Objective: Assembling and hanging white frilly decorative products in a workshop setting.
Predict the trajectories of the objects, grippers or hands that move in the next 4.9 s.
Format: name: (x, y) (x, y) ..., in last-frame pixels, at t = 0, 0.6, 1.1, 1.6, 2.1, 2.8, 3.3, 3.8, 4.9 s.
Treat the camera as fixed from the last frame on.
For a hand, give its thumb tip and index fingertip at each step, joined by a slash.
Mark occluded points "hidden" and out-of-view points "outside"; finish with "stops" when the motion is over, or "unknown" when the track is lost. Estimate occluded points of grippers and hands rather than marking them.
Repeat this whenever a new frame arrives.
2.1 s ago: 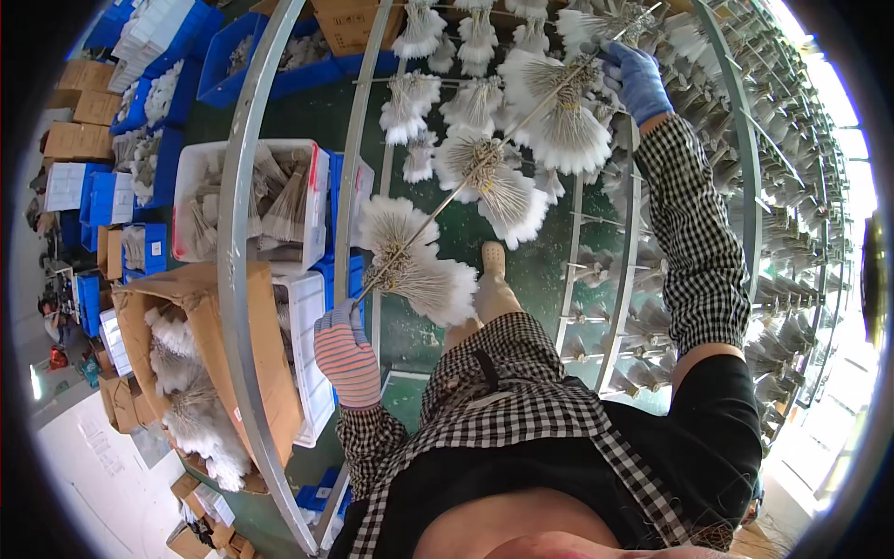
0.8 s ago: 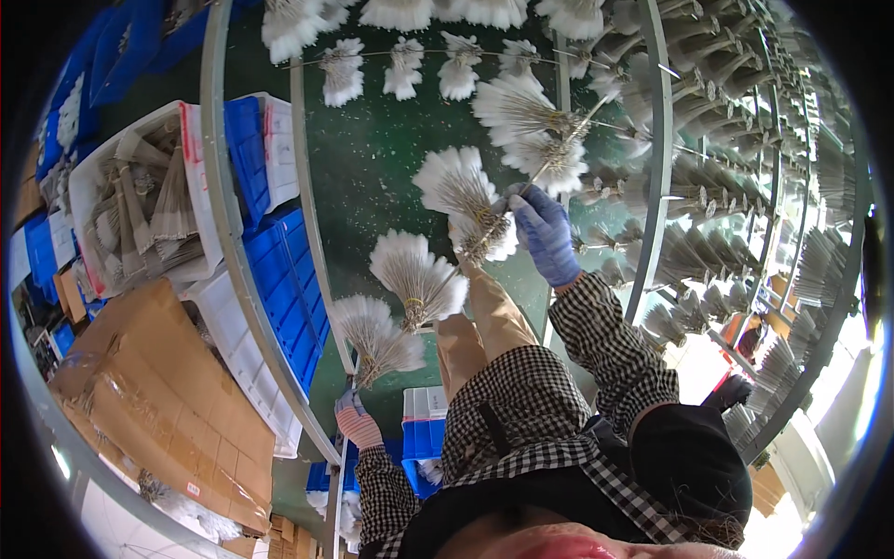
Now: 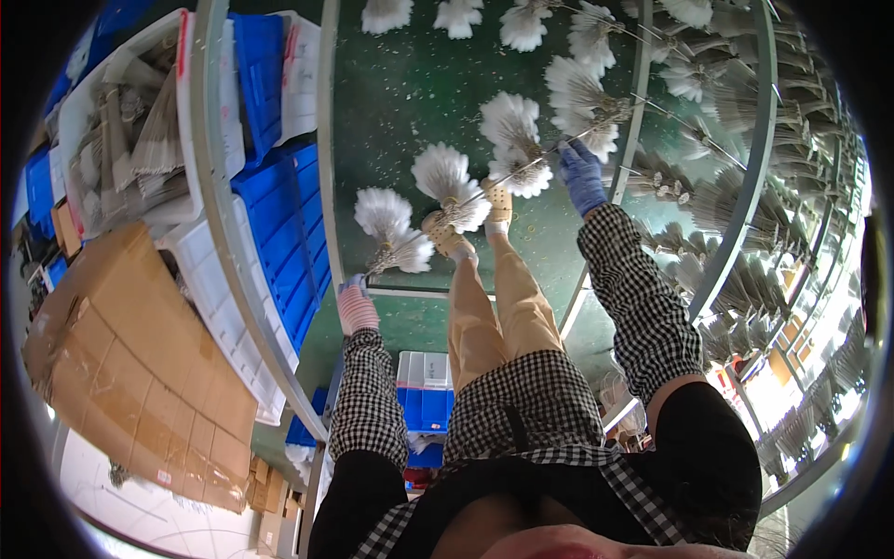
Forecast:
metal rod with white brush bundles: (482, 193) (473, 160) (476, 122) (483, 108) (489, 91) (457, 106) (457, 106) (457, 106) hidden
left hand: (362, 280)/(360, 273) (332, 215)/(330, 208) (315, 139)/(315, 130) (320, 121)/(324, 107) (319, 86)/(313, 86) (416, 233)/(423, 224) (410, 264)/(417, 258) (395, 317)/(398, 312) (383, 311)/(383, 308)
right hand: (563, 141)/(558, 137) (550, 137)/(548, 134) (556, 129)/(555, 125) (562, 120)/(563, 119) (568, 112)/(565, 111) (524, 348)/(522, 344) (580, 377)/(597, 376) (568, 358)/(586, 352) (348, 380)/(348, 372)

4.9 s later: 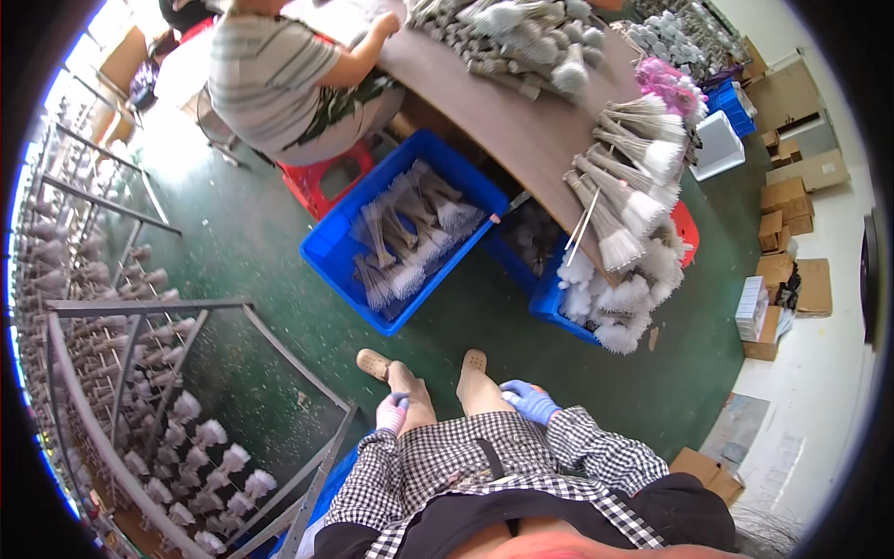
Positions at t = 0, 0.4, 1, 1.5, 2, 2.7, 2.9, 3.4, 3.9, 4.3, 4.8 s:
left hand: (407, 400)/(408, 396) (439, 375)/(439, 370) (504, 342)/(504, 338) (572, 349)/(568, 346) (665, 285)/(662, 282) (618, 284)/(613, 284) (634, 230)/(629, 232) (654, 166)/(648, 166) (637, 163)/(633, 167) (617, 52)/(612, 52) (581, 79)/(577, 82)
right hand: (505, 394)/(504, 386) (574, 418)/(572, 414) (558, 447)/(554, 447) (635, 398)/(632, 395) (679, 376)/(676, 377) (725, 237)/(721, 236) (719, 244)/(716, 246) (710, 204)/(708, 208) (682, 97)/(678, 97) (663, 106)/(662, 109) (595, 7)/(592, 9)

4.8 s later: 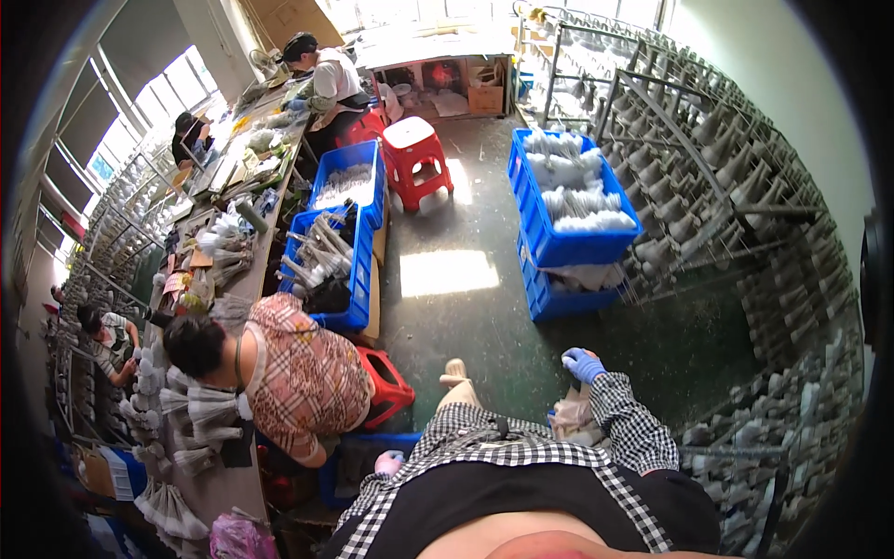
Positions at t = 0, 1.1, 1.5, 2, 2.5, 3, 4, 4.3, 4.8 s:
sliding window pane: hidden hidden hidden (338, 31) (338, 31) (338, 31) hidden hidden (362, 20)
left hand: (402, 454)/(402, 452) (395, 257)/(394, 258) (406, 208)/(406, 209) (437, 149)/(437, 151) (415, 170)/(414, 171) (396, 115)/(396, 115) (390, 111)/(390, 114) (391, 103)/(391, 105) (388, 102)/(388, 105)
right hand: (565, 358)/(567, 357) (508, 140)/(508, 141) (519, 134)/(520, 137) (503, 104)/(504, 107) (442, 70)/(441, 73) (402, 46)/(400, 44) (370, 20)/(366, 23) (373, 16)/(370, 20) (382, 0)/outside

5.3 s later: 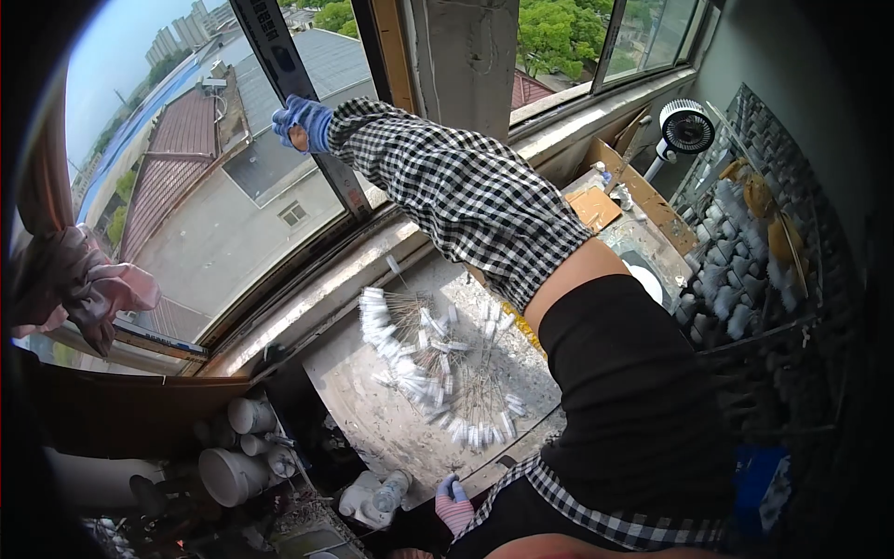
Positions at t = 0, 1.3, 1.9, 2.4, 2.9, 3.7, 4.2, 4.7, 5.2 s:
large flattened cardboard box: (126, 408) (126, 408) (119, 388) (93, 411) (155, 400) (127, 364) (141, 259) (159, 186) (168, 182)
sliding window pane: (189, 175) (166, 336) stops
left hand: (451, 491)/(449, 484) (491, 472)/(484, 466) (487, 488)/(481, 483) (473, 500)/(469, 494) (468, 491)/(463, 487) (323, 487)/(303, 484) (137, 403)/(121, 417) (118, 369)/(119, 365) (102, 375)/(98, 367)
right hand: (271, 123)/(273, 130) (156, 393)/(142, 344) (87, 342)/(88, 297) (93, 380)/(94, 358) (105, 338)/(111, 327) (167, 248)/(163, 237) (246, 165)/(240, 157) (313, 145)/(307, 126) (420, 178)/(398, 156)

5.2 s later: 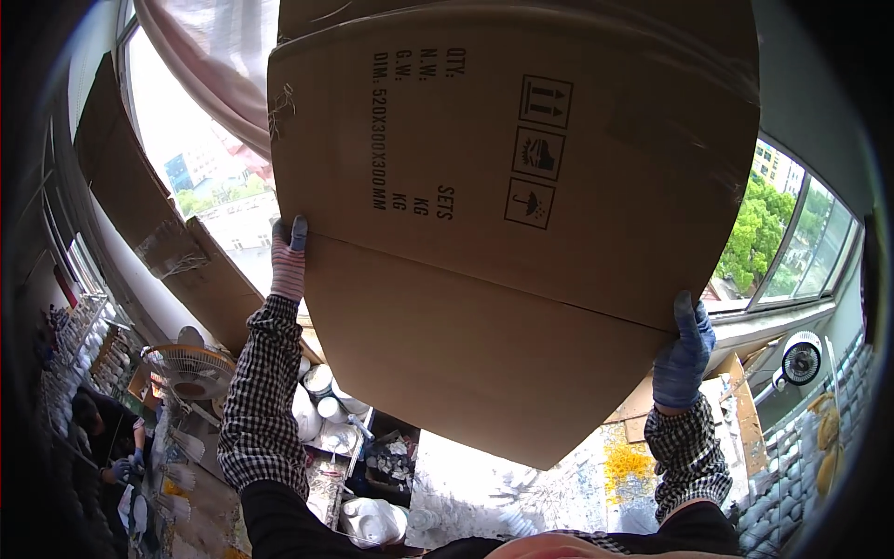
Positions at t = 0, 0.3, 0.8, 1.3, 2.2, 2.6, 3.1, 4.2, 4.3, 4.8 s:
large flattened cardboard box: (503, 168) (527, 167) (581, 170) (571, 181) (539, 225) (457, 187) (330, 168) (412, 246) (388, 232) (401, 243)
knotted pink curtain: (217, 70) (217, 70) (215, 123) (195, 82) (168, 108) (154, 124) (131, 152) (222, 193) stops
left hand: (302, 219)/(300, 212) (327, 209)/(329, 204) (326, 133)/(298, 100) (237, 89)/(214, 69) (152, 48)/(134, 38) unknown
right hand: (687, 299)/(674, 280) (721, 340)/(725, 315) (749, 407)/(736, 388) (716, 440)/(710, 420) (680, 442)/(673, 427) (621, 350)/(611, 340) (504, 238)/(494, 234) (528, 138)/(529, 132) (504, 123)/(504, 117) (518, 114)/(515, 111)

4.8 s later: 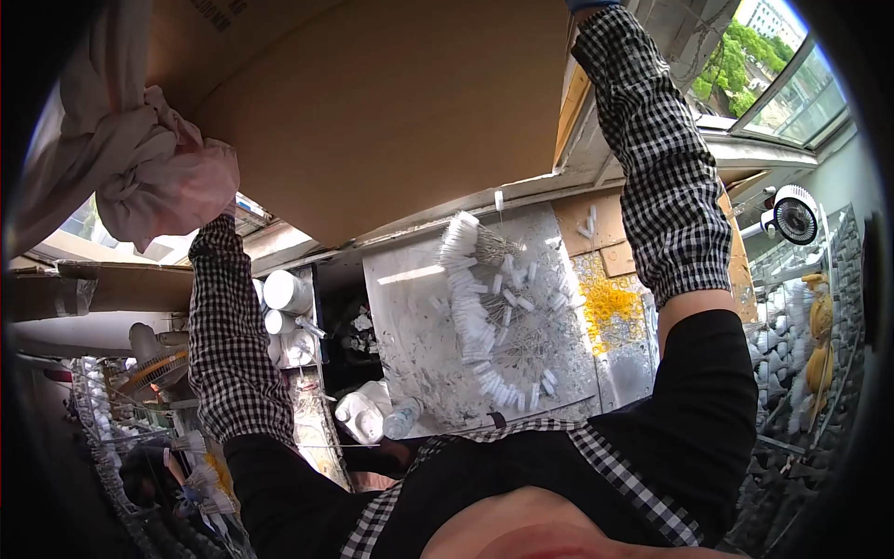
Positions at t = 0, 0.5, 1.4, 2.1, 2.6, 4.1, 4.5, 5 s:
large flattened cardboard box: (384, 84) (380, 109) (379, 74) (727, 258) stops
left hand: (236, 170)/(224, 170) (229, 167)/(219, 174) (261, 178)/(250, 182) (346, 311)/(342, 294) (506, 408)/(507, 394) (530, 381)/(522, 367) (408, 217)/(399, 207) (282, 177)/(256, 183)
right hand: outside outside outside (579, 146)/(590, 117) (628, 342)/(627, 327) (620, 361)/(616, 353) (623, 334)/(617, 327) (615, 364)/(612, 359)

